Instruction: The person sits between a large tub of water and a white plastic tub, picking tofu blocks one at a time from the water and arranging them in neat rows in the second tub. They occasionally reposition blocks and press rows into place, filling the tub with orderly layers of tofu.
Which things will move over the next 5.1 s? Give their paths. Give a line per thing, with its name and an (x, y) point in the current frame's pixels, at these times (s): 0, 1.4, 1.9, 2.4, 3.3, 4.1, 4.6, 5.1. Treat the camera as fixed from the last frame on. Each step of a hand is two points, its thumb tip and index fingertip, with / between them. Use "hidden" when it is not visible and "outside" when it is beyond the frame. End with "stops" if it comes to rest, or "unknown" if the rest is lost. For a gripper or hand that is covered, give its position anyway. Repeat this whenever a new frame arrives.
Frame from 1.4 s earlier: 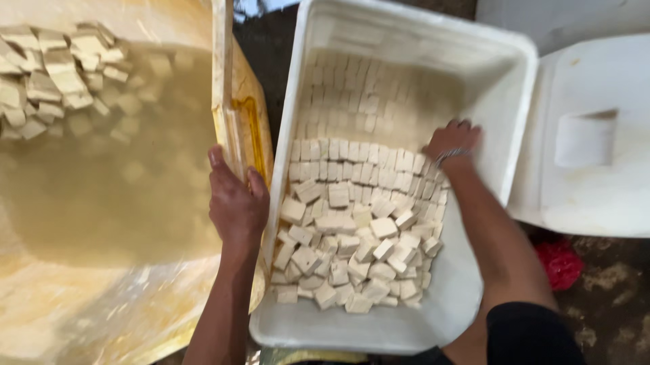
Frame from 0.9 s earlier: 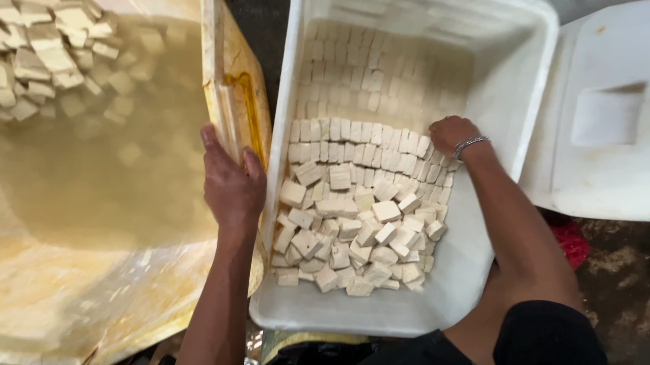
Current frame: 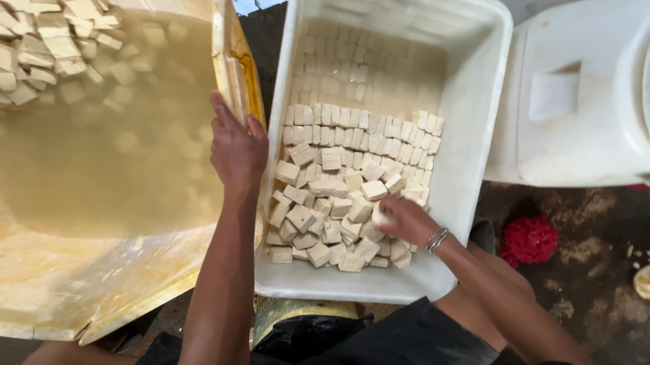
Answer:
small stack of tofu blocks: (382, 214) (361, 208) (379, 198) (378, 204) (314, 209) (325, 218) (320, 209) (413, 95)
left hand: (253, 120)/(209, 92) (258, 119)/(215, 92) (260, 122)/(218, 94) (257, 118)/(214, 91) (262, 117)/(219, 89) (270, 117)/(227, 91) (263, 124)/(223, 99) (257, 133)/(216, 108)
right hand: (380, 223)/(387, 208) (366, 228)/(366, 209) (376, 210)/(383, 186) (379, 219)/(377, 197) (310, 219)/(320, 195) (325, 237)/(324, 212) (320, 232)/(324, 192) (411, 114)/(417, 73)

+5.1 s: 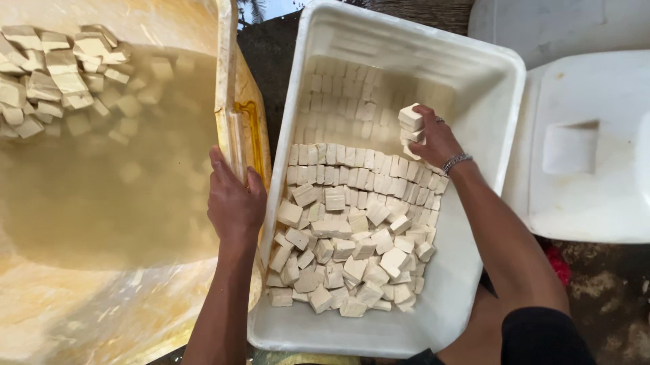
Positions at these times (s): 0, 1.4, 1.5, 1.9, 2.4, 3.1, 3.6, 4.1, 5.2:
small stack of tofu blocks: (411, 130) (400, 148) stops
small stack of tofu blocks: hidden (361, 247) (363, 251) (369, 256) (374, 205) (328, 199) (284, 213) (307, 195) (357, 137)
right hand: (409, 146)/(415, 106) (367, 257)/(364, 241) (369, 257)/(365, 241) (377, 259)/(376, 245) (375, 211)/(379, 193) (330, 207)/(331, 185) (286, 226)/(293, 193) (301, 205)/(322, 174) (352, 141)/(358, 125)

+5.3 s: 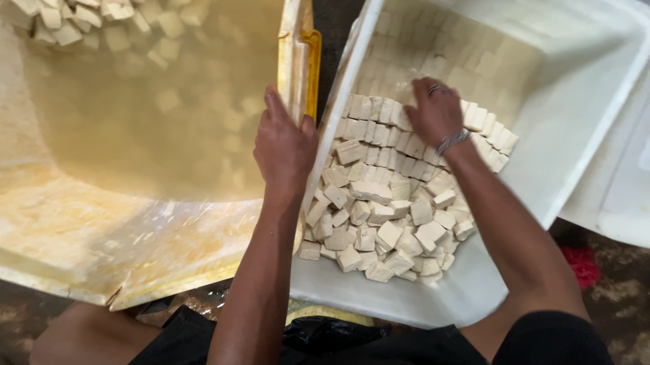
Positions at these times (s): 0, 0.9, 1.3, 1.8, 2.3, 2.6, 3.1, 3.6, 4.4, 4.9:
small stack of tofu blocks: (420, 99) (436, 106) stops
small stack of tofu blocks: hidden (387, 233) (371, 233) (355, 244) (360, 268) (439, 200) (425, 200) (439, 190) (384, 78) (372, 82)
left hand: (307, 117)/(268, 84) (318, 103)/(281, 73) (324, 100)/(286, 70) (320, 102)/(282, 70) (313, 105)/(276, 72) (311, 107)/(276, 75) (312, 105)/(276, 75) (313, 109)/(275, 77) (315, 124)/(281, 92) (316, 123)/(283, 91)
right hand: (407, 108)/(414, 86) (383, 224)/(397, 218) (365, 228)/(380, 214) (351, 249)/(363, 221) (359, 263)/(366, 234) (424, 203)/(443, 186) (413, 210)/(428, 184) (429, 201)/(453, 168) (400, 97)/(381, 85) (377, 83)/(372, 72)

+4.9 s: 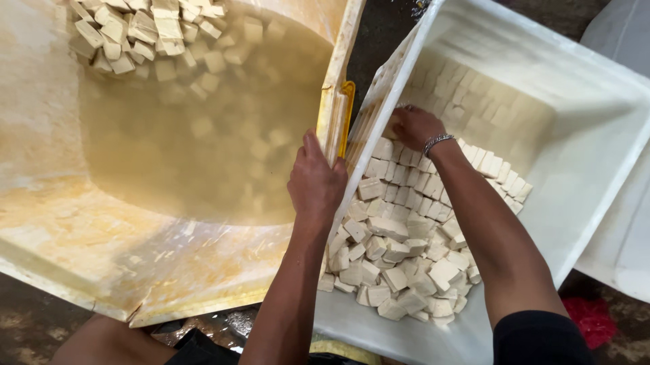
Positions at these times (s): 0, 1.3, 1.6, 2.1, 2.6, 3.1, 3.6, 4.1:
small stack of tofu blocks: (394, 126) (403, 138) stops
small stack of tofu blocks: hidden (361, 221) (361, 231) (359, 230) (410, 122) (396, 126) (393, 139) (418, 134)
right hand: (396, 124)/(391, 115) (362, 229)/(365, 211) (352, 238)/(363, 222) (355, 230)/(364, 221) (400, 131)/(415, 117) (383, 134)/(381, 125) (379, 137)/(384, 136) (408, 136)/(418, 127)

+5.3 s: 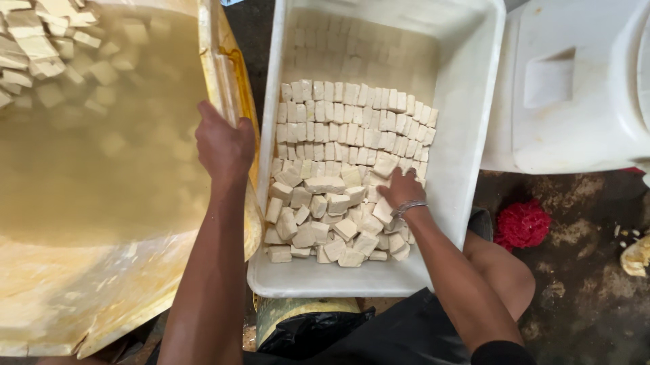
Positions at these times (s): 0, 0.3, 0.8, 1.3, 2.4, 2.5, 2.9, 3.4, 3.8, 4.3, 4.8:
small stack of tofu blocks: (390, 170) (395, 166) (380, 166) (382, 167) (421, 88) (419, 81) (415, 102) (412, 111) (420, 94) stops
small stack of tofu blocks: hidden hidden hidden hidden hidden hidden hidden hidden hidden (324, 189) (347, 160)
left hand: (243, 121)/(215, 113) (245, 121)/(220, 116) (239, 122)/(211, 113) (233, 126)/(208, 117) (236, 133)/(210, 122) (236, 136)/(208, 124) (232, 139)/(206, 124) (234, 139)/(209, 125) (239, 135)/(212, 123) (245, 127)/(218, 117) (253, 126)/(226, 118)
right hand: (378, 190)/(395, 175) (400, 175)/(407, 160) (376, 177)/(380, 164) (378, 180)/(382, 158) (432, 114)/(417, 90) (430, 96)/(413, 79) (405, 104)/(402, 101) (406, 109)/(406, 103) (395, 122)/(388, 116) (322, 197)/(322, 186) (354, 158)/(360, 141)

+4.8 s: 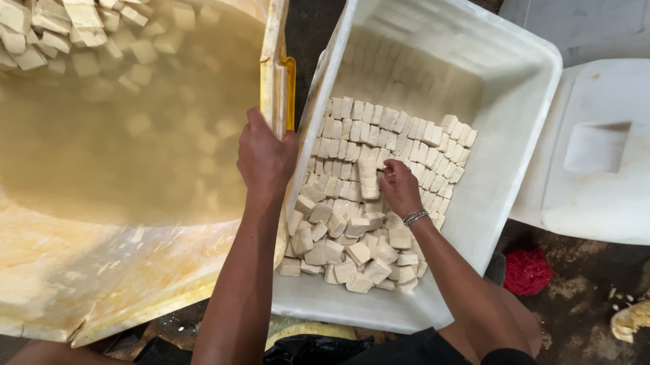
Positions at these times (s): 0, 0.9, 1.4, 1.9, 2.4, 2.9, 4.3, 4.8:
small stack of tofu blocks: (369, 178) (390, 200) (386, 178) (365, 175) (359, 174) (356, 228) (312, 261) (294, 264)
right hand: (376, 178)/(385, 162) (382, 200)/(391, 190) (384, 182)/(392, 169) (368, 185)/(373, 172) (355, 183)/(360, 168) (356, 244)/(352, 235) (321, 266)/(306, 269) (310, 260)/(286, 268)

